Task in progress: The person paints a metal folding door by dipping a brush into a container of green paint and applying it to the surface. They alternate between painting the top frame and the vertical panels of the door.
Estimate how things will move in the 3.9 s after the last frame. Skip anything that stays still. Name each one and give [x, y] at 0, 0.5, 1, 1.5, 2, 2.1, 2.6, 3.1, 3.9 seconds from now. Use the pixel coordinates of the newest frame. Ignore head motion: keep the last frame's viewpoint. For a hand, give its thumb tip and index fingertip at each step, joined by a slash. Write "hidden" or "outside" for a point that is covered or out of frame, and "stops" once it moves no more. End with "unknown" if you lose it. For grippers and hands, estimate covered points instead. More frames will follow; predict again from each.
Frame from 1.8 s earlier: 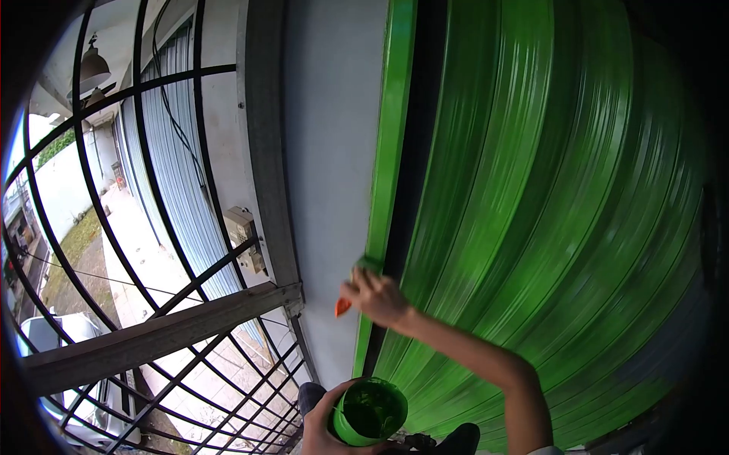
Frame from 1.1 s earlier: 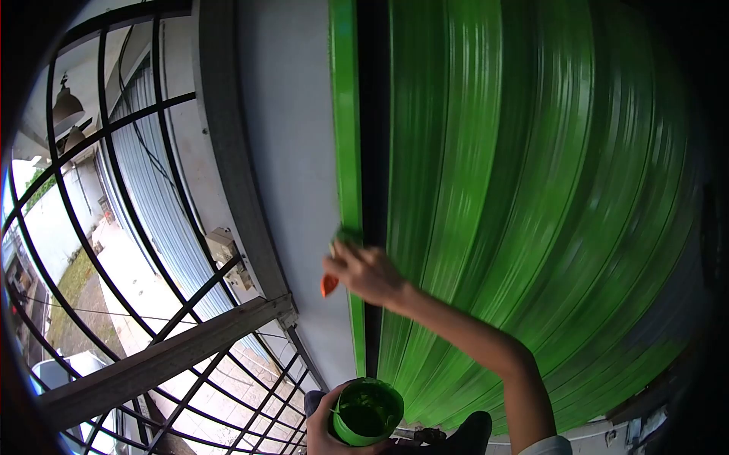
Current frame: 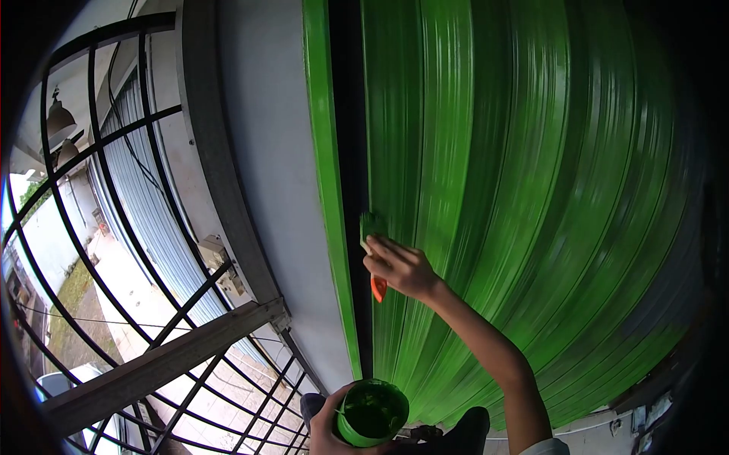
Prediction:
paintbrush with orange-tipped handle: [374, 255] [381, 216] [378, 267] [383, 291] [379, 286] [378, 282] [374, 283] [370, 284] [377, 270]
right hand: [373, 263]/[373, 265] [378, 225]/[378, 223] [373, 277]/[375, 273] [376, 288]/[381, 289] [373, 284]/[378, 284] [373, 283]/[378, 283] [374, 283]/[375, 281] [368, 284]/[370, 283] [372, 276]/[374, 274]

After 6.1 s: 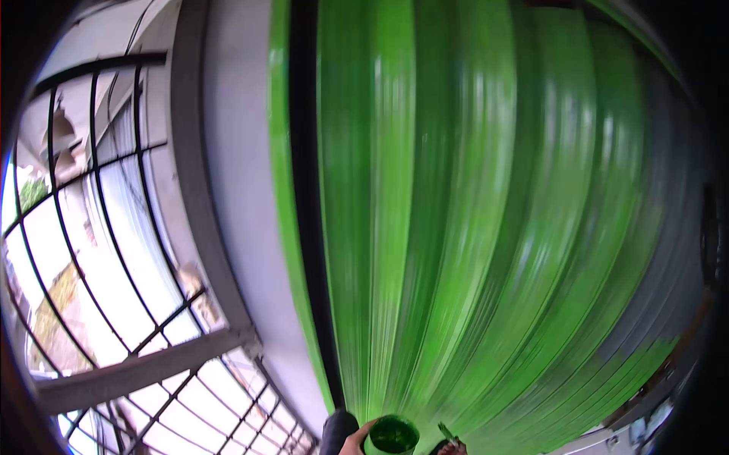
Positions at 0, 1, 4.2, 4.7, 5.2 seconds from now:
green paint container: [391, 437] outside hidden hidden [379, 408]
left hand: outside/[387, 420] outside/[419, 446] unknown

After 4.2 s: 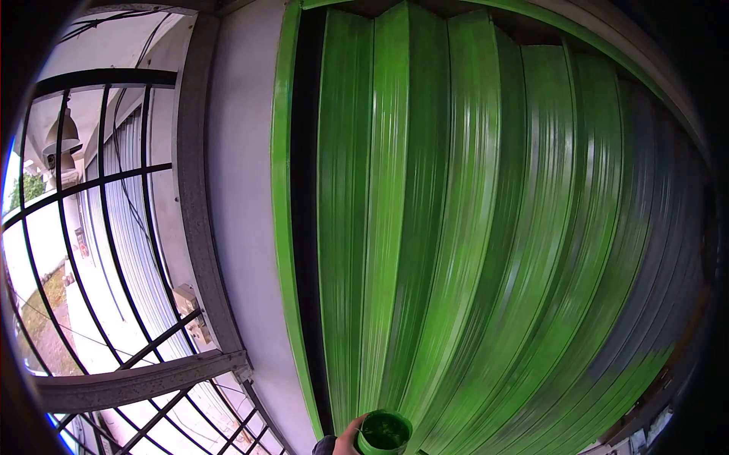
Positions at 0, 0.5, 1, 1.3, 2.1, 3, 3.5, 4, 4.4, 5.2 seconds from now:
paintbrush with orange-tipped handle: hidden hidden outside [480, 429] [471, 439] [486, 451] [479, 454] [476, 453] [474, 450] [467, 454]
green paint container: hidden hidden [370, 428] [357, 435] [348, 448] [322, 440] [332, 446] [349, 445] [357, 443] [368, 437]

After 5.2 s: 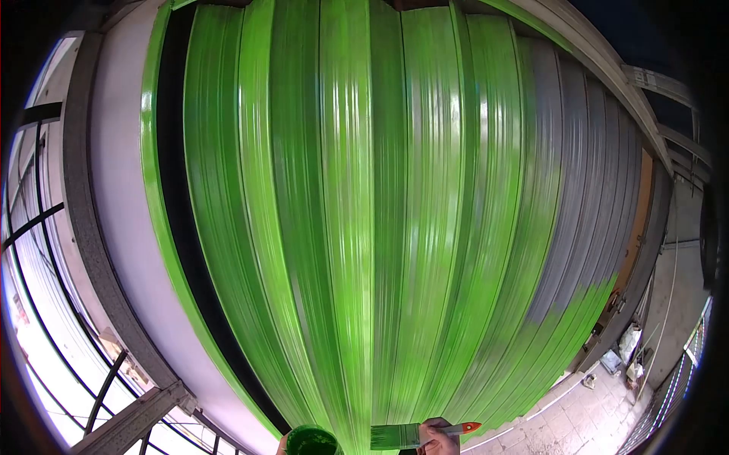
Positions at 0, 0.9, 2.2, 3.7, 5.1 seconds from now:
paintbrush with orange-tipped handle: [423, 433] [418, 428] [402, 440] [376, 430] [398, 431]
green paint container: [311, 441] [315, 433] [328, 435] [324, 435] [358, 405]
left hand: outside/[304, 432] [336, 450]/[300, 413] [329, 444]/[314, 416] [333, 445]/[304, 416] [379, 420]/[338, 389]
right hand: [429, 430]/[426, 421] [424, 428]/[412, 424] [393, 445]/[387, 438] [354, 431]/[355, 431] [396, 434]/[387, 421]

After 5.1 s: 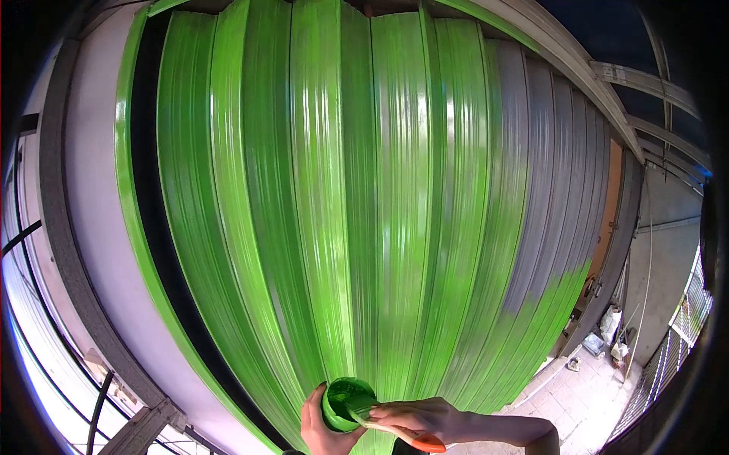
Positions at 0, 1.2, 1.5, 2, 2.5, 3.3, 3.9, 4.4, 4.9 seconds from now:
paintbrush with orange-tipped handle: [391, 425] [383, 113] [383, 268] [374, 178] [386, 101] [381, 66] [389, 62] [379, 255] [378, 226]
green paint container: [347, 405] [357, 409] [352, 412] [356, 412] [357, 407] [356, 409] [361, 416] stops
left hand: [370, 418]/[326, 391] [378, 424]/[336, 398] [375, 426]/[332, 399] [379, 426]/[339, 399] [379, 426]/[339, 399] [378, 426]/[340, 399] [383, 431]/[343, 404] [385, 435]/[346, 406] [388, 434]/[349, 406]
right hand: [389, 429]/[379, 417] [385, 126]/[374, 120] [383, 251]/[375, 255] [375, 177]/[369, 175] [381, 109]/[378, 97] [379, 76]/[373, 59] [387, 74]/[376, 57] [386, 243]/[372, 248] [376, 227]/[368, 227]

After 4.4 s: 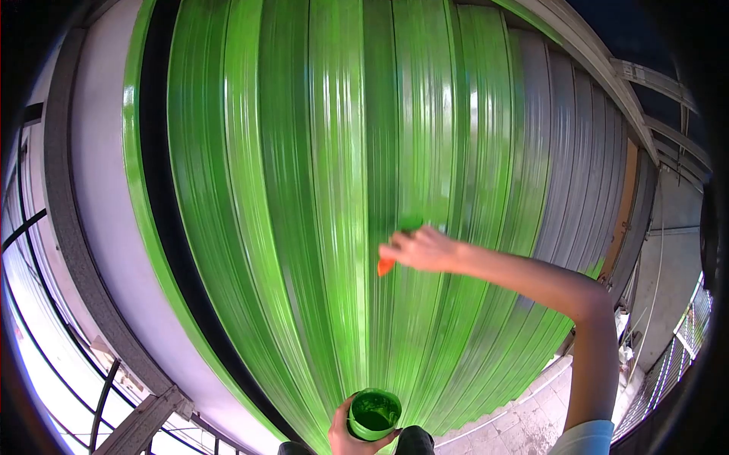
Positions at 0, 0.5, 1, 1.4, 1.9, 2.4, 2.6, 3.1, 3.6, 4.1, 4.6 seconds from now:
paintbrush with orange-tipped handle: [398, 245] [398, 214] [410, 137] [417, 263] [422, 116] [429, 78] [438, 127] [460, 203] [435, 291] [438, 310] [428, 337]
green paint container: [374, 415] [376, 413] [375, 413] [374, 413] [378, 413] [374, 413] [372, 415] [362, 415] [353, 416] [342, 421] [337, 429]
left hand: [397, 431]/[358, 400] [399, 430]/[361, 400] [398, 428]/[360, 397] [397, 429]/[358, 398] [402, 429]/[364, 399] [397, 430]/[359, 399] [396, 430]/[358, 400] [389, 430]/[348, 400] [371, 434]/[339, 400] [356, 438]/[336, 408] [355, 446]/[328, 416]
right hand: [405, 232]/[391, 236] [396, 215]/[388, 215] [428, 142]/[399, 135] [424, 248]/[412, 256] [437, 126]/[416, 126] [437, 90]/[416, 81] [449, 136]/[423, 132] [464, 205]/[445, 205] [440, 287]/[430, 288] [433, 313]/[436, 309] [421, 342]/[427, 333]

